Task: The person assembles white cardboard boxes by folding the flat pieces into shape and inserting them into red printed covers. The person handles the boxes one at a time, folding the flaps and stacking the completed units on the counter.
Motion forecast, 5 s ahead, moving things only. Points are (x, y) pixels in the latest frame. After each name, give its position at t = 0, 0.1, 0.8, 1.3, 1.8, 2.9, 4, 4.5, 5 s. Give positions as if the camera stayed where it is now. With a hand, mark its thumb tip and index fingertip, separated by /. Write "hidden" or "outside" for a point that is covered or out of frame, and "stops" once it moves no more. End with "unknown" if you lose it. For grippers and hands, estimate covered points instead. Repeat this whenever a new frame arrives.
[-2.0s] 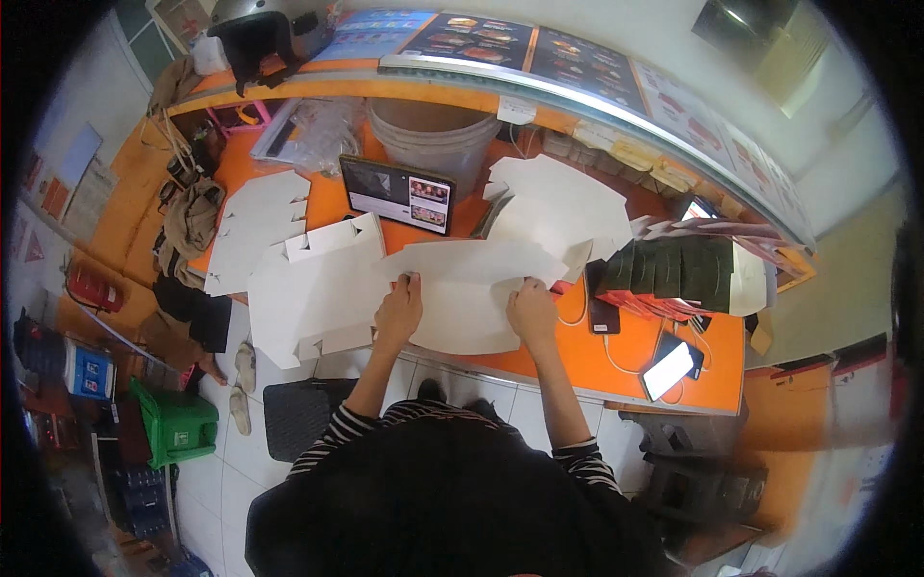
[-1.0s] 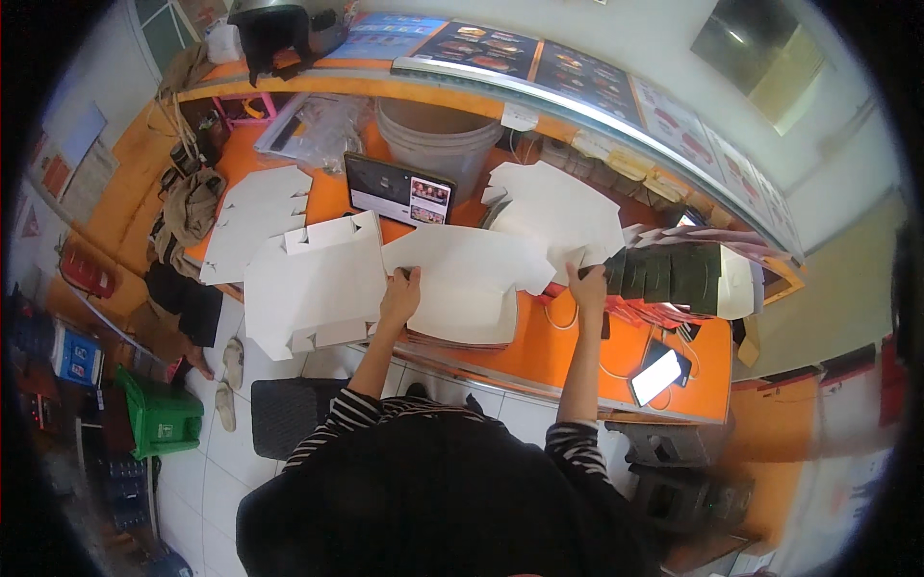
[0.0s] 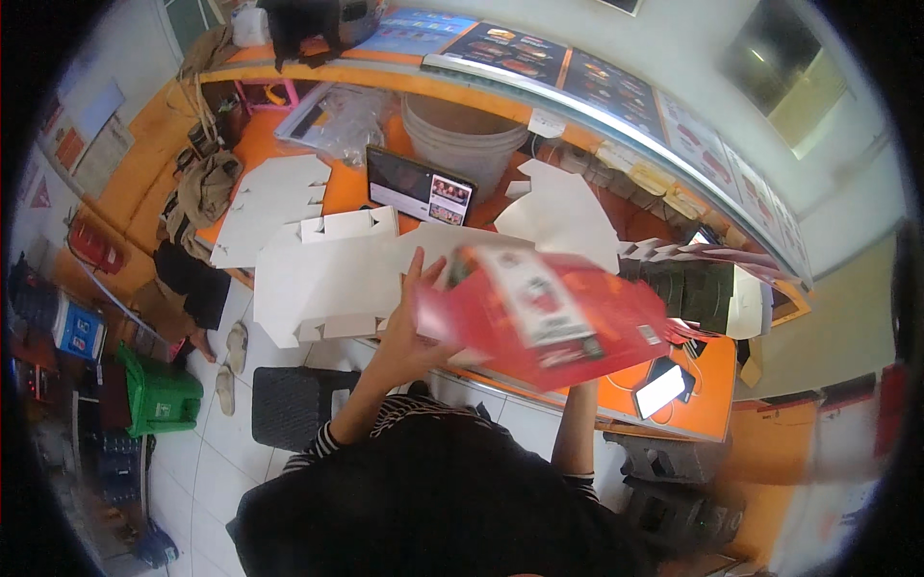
red and green cardboard food box, white inside: (534, 314) (500, 329) (477, 301) (466, 274) (468, 282) (472, 279) (473, 282) (483, 292) (483, 292)
red and green cardboard food box, white inside: (556, 216) (556, 216) (556, 216) (556, 216) (556, 216) (556, 216) (563, 225) (595, 235) (600, 292)
left hand: (465, 333)/(422, 254) (450, 323)/(419, 260) (401, 287)/(417, 280) (416, 297)/(412, 283) (411, 322)/(407, 273) (425, 289)/(416, 272) (414, 269)/(411, 267) (454, 284)/(446, 260) (509, 315)/(527, 275)
right hand: (588, 311)/(604, 293) (570, 338)/(578, 315) (546, 327)/(534, 317) (522, 301)/(525, 294) (511, 353)/(513, 311) (523, 281)/(527, 280) (561, 275)/(571, 279) (569, 282)/(565, 274) (593, 315)/(592, 312)

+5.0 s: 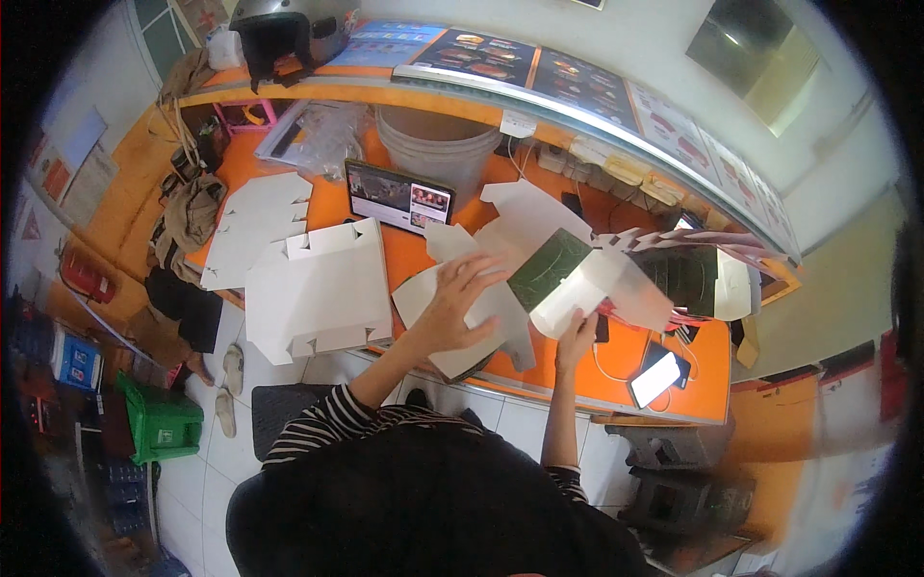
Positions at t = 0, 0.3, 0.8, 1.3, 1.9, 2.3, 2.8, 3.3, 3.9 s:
red and green cardboard food box, white inside: (580, 286) (529, 316) (451, 385) (475, 299) (463, 297) (464, 293) (461, 296) (470, 299) (467, 302)
left hand: (494, 316)/(508, 275) (482, 293)/(472, 227) (392, 285)/(388, 262) (411, 320)/(407, 295) (415, 327)/(408, 299) (406, 319)/(408, 292) (409, 329)/(401, 297) (423, 280)/(414, 285) (415, 280)/(410, 286)
right hand: (581, 309)/(580, 306) (598, 328)/(607, 322) (513, 377)/(519, 355) (531, 319)/(546, 316) (517, 321)/(522, 309) (512, 356)/(515, 324) (507, 328)/(515, 306) (522, 312)/(531, 311) (514, 306)/(519, 313)

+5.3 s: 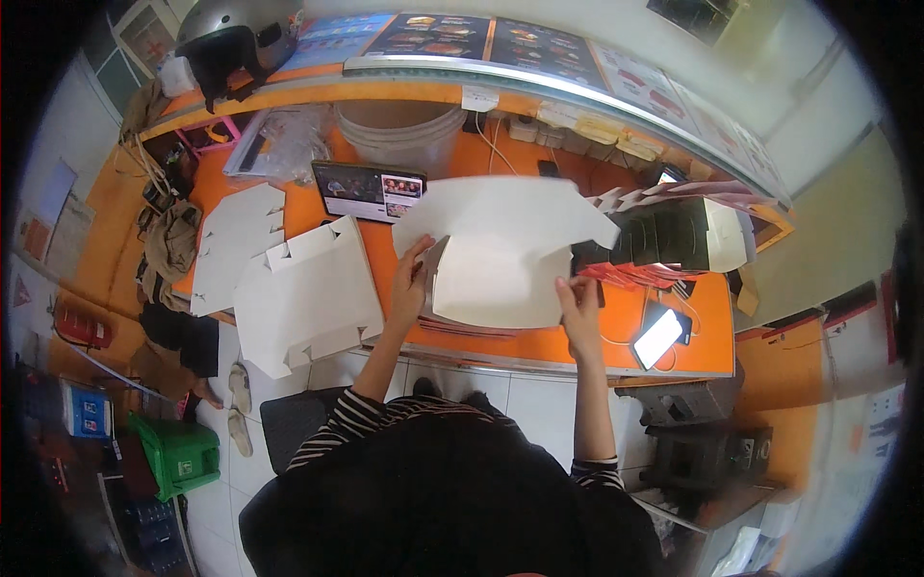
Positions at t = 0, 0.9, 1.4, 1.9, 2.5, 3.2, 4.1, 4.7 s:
red and green cardboard food box, white inside: (500, 260) (467, 271) (470, 272) (487, 257) (500, 253) (499, 262) (454, 228) hidden
red and green cardboard food box, white inside: (725, 234) (725, 234) (725, 234) (725, 234) (725, 234) (725, 234) (538, 247) (511, 258)
left hand: (425, 267)/(427, 239) (428, 322)/(419, 321) (420, 317)/(424, 314) (440, 287)/(446, 251) (469, 290)/(457, 249) (462, 289)/(452, 255) (477, 272)/(462, 245) (448, 284)/(443, 265)
right hand: (560, 279)/(567, 283) (522, 331)/(518, 305) (522, 266)/(533, 266) (537, 256)/(540, 270) (547, 252)/(548, 255) (687, 242)/(704, 234) (613, 265)/(618, 233) (570, 281)/(569, 267)

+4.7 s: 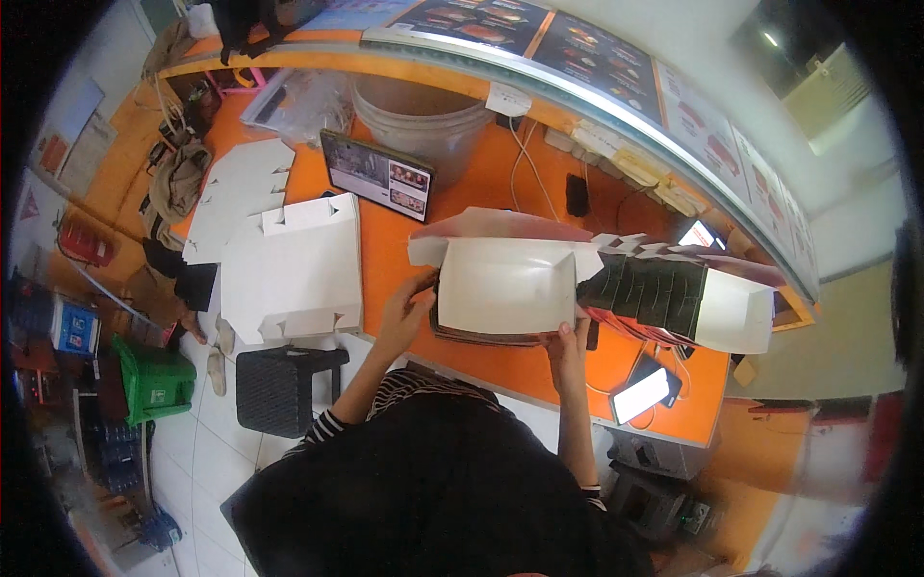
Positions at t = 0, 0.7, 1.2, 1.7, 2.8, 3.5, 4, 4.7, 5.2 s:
red and green cardboard food box, white inside: (733, 307) (733, 307) (733, 307) (733, 307) (766, 324) (502, 279) (503, 277) (503, 287) (512, 276)
left hand: (431, 295)/(432, 272) (452, 329)/(445, 316) (438, 309)/(450, 298) (462, 304)/(464, 240) (451, 285)/(459, 255) (419, 307)/(422, 278) (449, 318)/(445, 278) (446, 323)/(456, 301) (453, 298)/(460, 251)
right hand: (563, 323)/(568, 304) (549, 347)/(552, 328) (550, 288)/(567, 277) (554, 289)/(561, 293) (806, 364)/(799, 348) (573, 297)/(566, 295) (548, 342)/(553, 300) (552, 288)/(572, 282) (564, 300)/(575, 289)

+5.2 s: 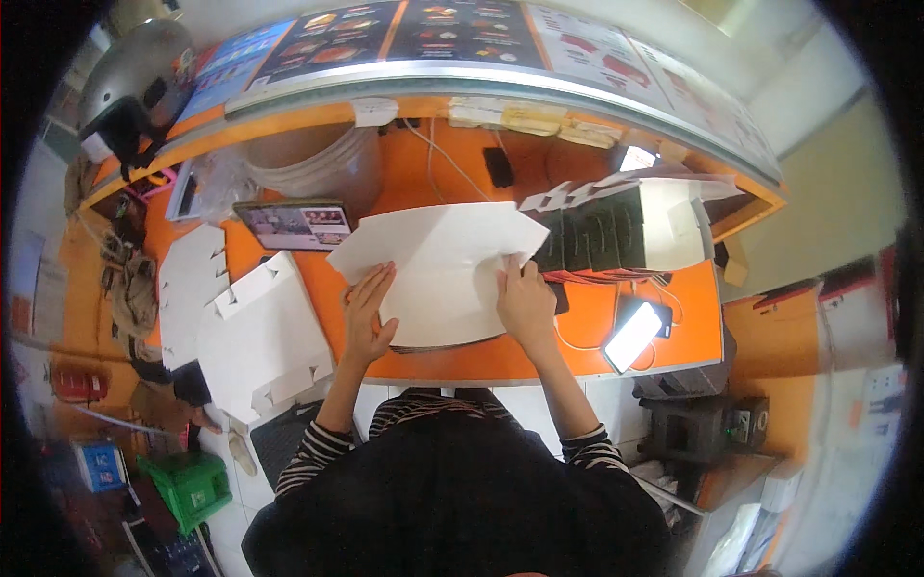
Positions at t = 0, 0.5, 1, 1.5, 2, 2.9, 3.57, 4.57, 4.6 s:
red and green cardboard food box, white inside: (673, 222) (665, 218) (455, 281) (474, 257) (436, 279) (430, 290) (433, 294) (428, 274) (428, 274)
left hand: (400, 317)/(390, 271) (456, 333)/(452, 277) (390, 304)/(393, 268) (330, 306)/(330, 287) (408, 343)/(392, 309) (385, 338)/(388, 335) (392, 323)/(373, 258) (387, 318)/(377, 272) (388, 320)/(376, 274)
right hand: (511, 278)/(518, 262) (624, 244)/(632, 238) (562, 298)/(606, 248) (550, 278)/(559, 257) (506, 309)/(517, 289) (499, 299)/(512, 290) (494, 252)/(497, 256) (610, 230)/(621, 226) (630, 227)/(643, 223)

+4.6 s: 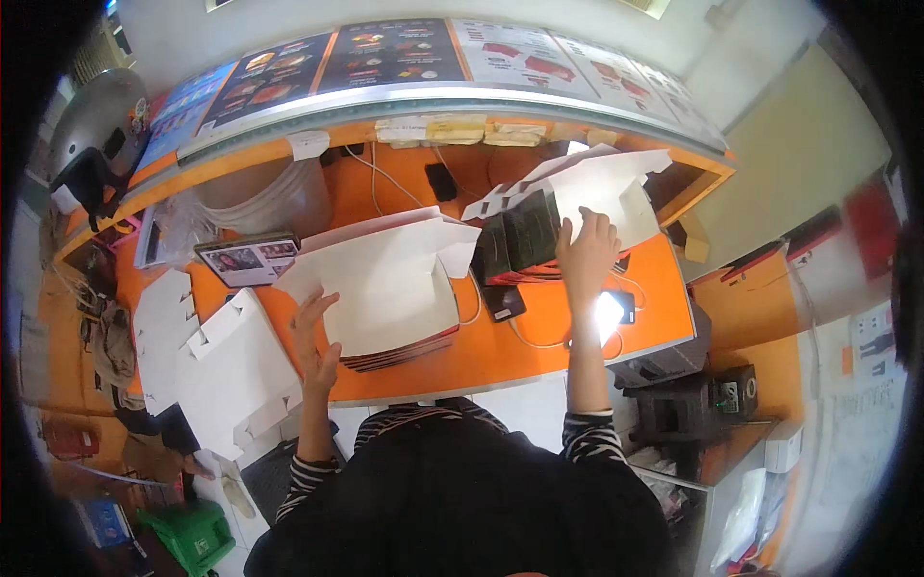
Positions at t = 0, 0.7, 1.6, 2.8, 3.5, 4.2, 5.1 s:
red and green cardboard food box, white inside: (603, 202) (499, 274) (399, 322) (371, 295) (381, 300) (385, 290) (349, 306)
red and green cardboard food box, white inside: hidden hidden (585, 212) (585, 212) (585, 212) (585, 212) (518, 260)
left hand: (343, 339)/(329, 298) (455, 316)/(396, 253) (352, 344)/(327, 290) (360, 351)/(347, 344) (346, 353)/(343, 349) (343, 340)/(326, 289) (450, 344)/(410, 277)
right hand: (571, 220)/(584, 214) (457, 346)/(452, 328) (510, 308)/(487, 273) (459, 310)/(452, 289) (443, 273)/(453, 272) (440, 258)/(452, 262) (467, 324)/(473, 310)

